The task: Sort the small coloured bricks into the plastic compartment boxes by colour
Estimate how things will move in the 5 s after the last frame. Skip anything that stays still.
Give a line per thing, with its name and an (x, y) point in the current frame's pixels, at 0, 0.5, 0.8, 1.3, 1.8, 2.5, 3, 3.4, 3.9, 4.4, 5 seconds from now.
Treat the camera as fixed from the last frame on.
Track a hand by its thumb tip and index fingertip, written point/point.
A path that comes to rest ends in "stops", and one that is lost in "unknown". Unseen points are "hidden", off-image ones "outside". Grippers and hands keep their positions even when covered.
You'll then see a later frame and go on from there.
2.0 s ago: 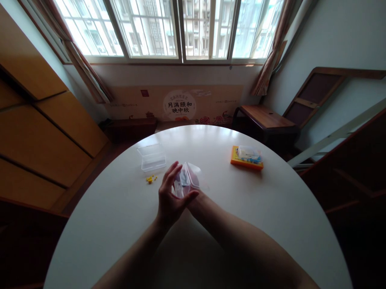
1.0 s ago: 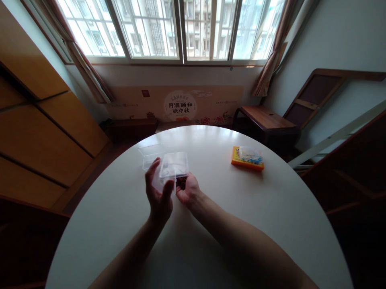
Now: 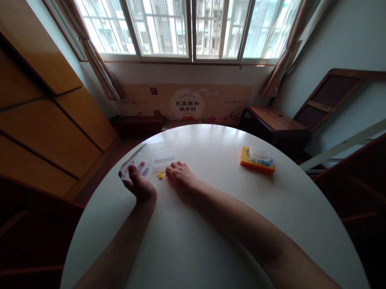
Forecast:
clear hinged plastic box: (136, 164) (157, 165) (161, 162) (186, 149) (190, 149) stops
small clear plastic box: (261, 153) (261, 153) (261, 153) (261, 153) (261, 153) (257, 153) (208, 186) (207, 183) (205, 186) (205, 186) (207, 188)
bunch of pale yellow bricks: hidden hidden hidden hidden hidden hidden hidden (206, 183) (207, 186) (209, 184) (214, 187)
left hand: (132, 167)/(131, 165) (145, 164)/(152, 164) (147, 163)/(160, 165) (157, 164)/(158, 163) (167, 170)/(169, 168) (185, 178)/(187, 175) (210, 198)/(208, 179) (203, 190)/(205, 178) (207, 193)/(208, 180) (208, 191)/(208, 180) (207, 189)/(207, 183)
right hand: (167, 176)/(167, 175) (177, 156)/(176, 153) (177, 166)/(176, 162) (196, 152)/(195, 149) (206, 153)/(205, 145) (254, 158)/(248, 146) (214, 185)/(202, 170) (213, 194)/(210, 170) (212, 197)/(210, 171) (211, 194)/(210, 173) (211, 199)/(209, 185)

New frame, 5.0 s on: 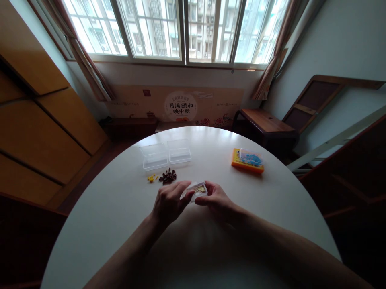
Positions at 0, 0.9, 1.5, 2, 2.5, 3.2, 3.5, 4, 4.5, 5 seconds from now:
small clear plastic box: (197, 191) (194, 184) (185, 178) (193, 177) (197, 175) (155, 159) (153, 161) (155, 162) (166, 164) (204, 149)
bunch of pale yellow bricks: (200, 189) (195, 184) (185, 177) hidden hidden hidden hidden hidden (182, 177) (182, 177)
left hand: (193, 192)/(193, 186) (184, 180)/(184, 173) (189, 184)/(176, 167) (186, 185)/(192, 171) (189, 186)/(197, 175) (163, 169)/(144, 164) (160, 169)/(140, 164) (161, 170)/(144, 166) (167, 172)/(153, 164) (172, 175)/(165, 167)
right hand: (196, 202)/(195, 188) (196, 174)/(194, 179) (189, 169)/(186, 167) (187, 168)/(185, 167) (186, 167)/(185, 169) (185, 158)/(185, 169) (174, 168)/(176, 172) (175, 171)/(172, 174) (183, 165)/(183, 163) (208, 152)/(209, 150)

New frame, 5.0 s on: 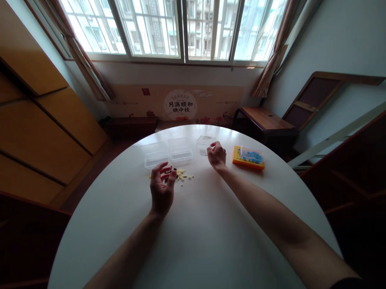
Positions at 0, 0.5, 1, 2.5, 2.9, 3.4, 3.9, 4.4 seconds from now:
clear hinged plastic box: (251, 155) (251, 155) (251, 154) (209, 188) (210, 187) (206, 191) (206, 173) (199, 171)
bunch of blue bricks: (253, 157) (253, 157) (253, 155) (212, 189) (213, 188) (210, 189) (210, 177) (198, 170)
left hand: (175, 172)/(167, 164) (175, 173)/(169, 165) (181, 177)/(177, 168) (208, 199)/(208, 187) (209, 198)/(208, 187) (200, 184)/(198, 181) (192, 176)/(188, 168) (196, 183)/(185, 164)
right hand: (209, 149)/(210, 148) (206, 151)/(209, 146) (244, 156)/(247, 145) (210, 201)/(209, 174) (210, 201)/(211, 172) (210, 203)/(209, 173) (210, 192)/(212, 164) (204, 167)/(202, 163)

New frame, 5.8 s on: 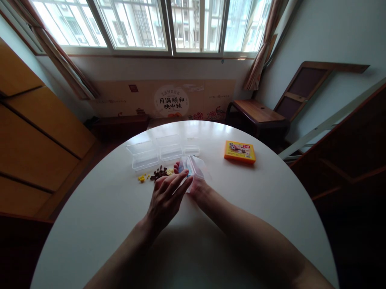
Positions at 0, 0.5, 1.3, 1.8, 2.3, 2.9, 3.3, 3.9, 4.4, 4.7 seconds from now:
clear hinged plastic box: (192, 170) (194, 169) (154, 166) (127, 163) (123, 164) (131, 165) (158, 169) (205, 143) (204, 146) (203, 147)
bunch of blue bricks: (182, 169) (185, 168) (187, 172) hidden hidden (169, 176) stops
left hand: (183, 189)/(193, 179) (179, 187)/(195, 183) (165, 183)/(136, 169) (137, 177)/(109, 168) (132, 176)/(106, 169) (140, 179)/(117, 169) (159, 186)/(141, 170) (164, 187)/(160, 177) (164, 188)/(162, 179) (165, 188)/(165, 181)

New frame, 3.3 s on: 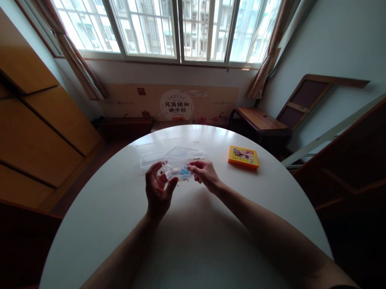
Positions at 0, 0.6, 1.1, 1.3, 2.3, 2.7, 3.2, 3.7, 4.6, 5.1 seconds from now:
clear hinged plastic box: (179, 164) (217, 145) (215, 148) stops
orange box with printed lid: (243, 158) (243, 158) (243, 158) (243, 158) (230, 179) (215, 192) (213, 179) (208, 175) (180, 159) (182, 156)
bunch of green bricks: hidden hidden hidden hidden hidden (207, 199) (202, 197) (198, 193) (191, 174) (189, 175)
left hand: (178, 179)/(162, 164) (181, 181)/(178, 171) (181, 182)/(180, 173) (182, 182)/(182, 175) (199, 201)/(197, 183) (204, 208)/(202, 178) (201, 205)/(199, 176) (203, 204)/(198, 179) (185, 179)/(174, 160) (191, 181)/(185, 164)
right hand: (188, 167)/(188, 168) (226, 145)/(226, 140) (223, 149)/(222, 148) (222, 150)/(221, 148) (242, 190)/(227, 168) (225, 195)/(211, 179) (225, 152)/(225, 157) (218, 150)/(217, 152) (199, 163)/(193, 164) (197, 163)/(191, 165)

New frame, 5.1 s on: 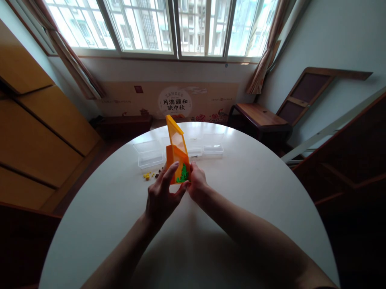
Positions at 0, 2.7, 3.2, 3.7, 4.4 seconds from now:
orange box with printed lid: (177, 155) (206, 164) (205, 162) (178, 158) (145, 154)
bunch of green bricks: (183, 174) hidden hidden (199, 168) hidden
left hand: (185, 181)/(178, 164) (192, 181)/(204, 177) (192, 178)/(203, 176) unknown

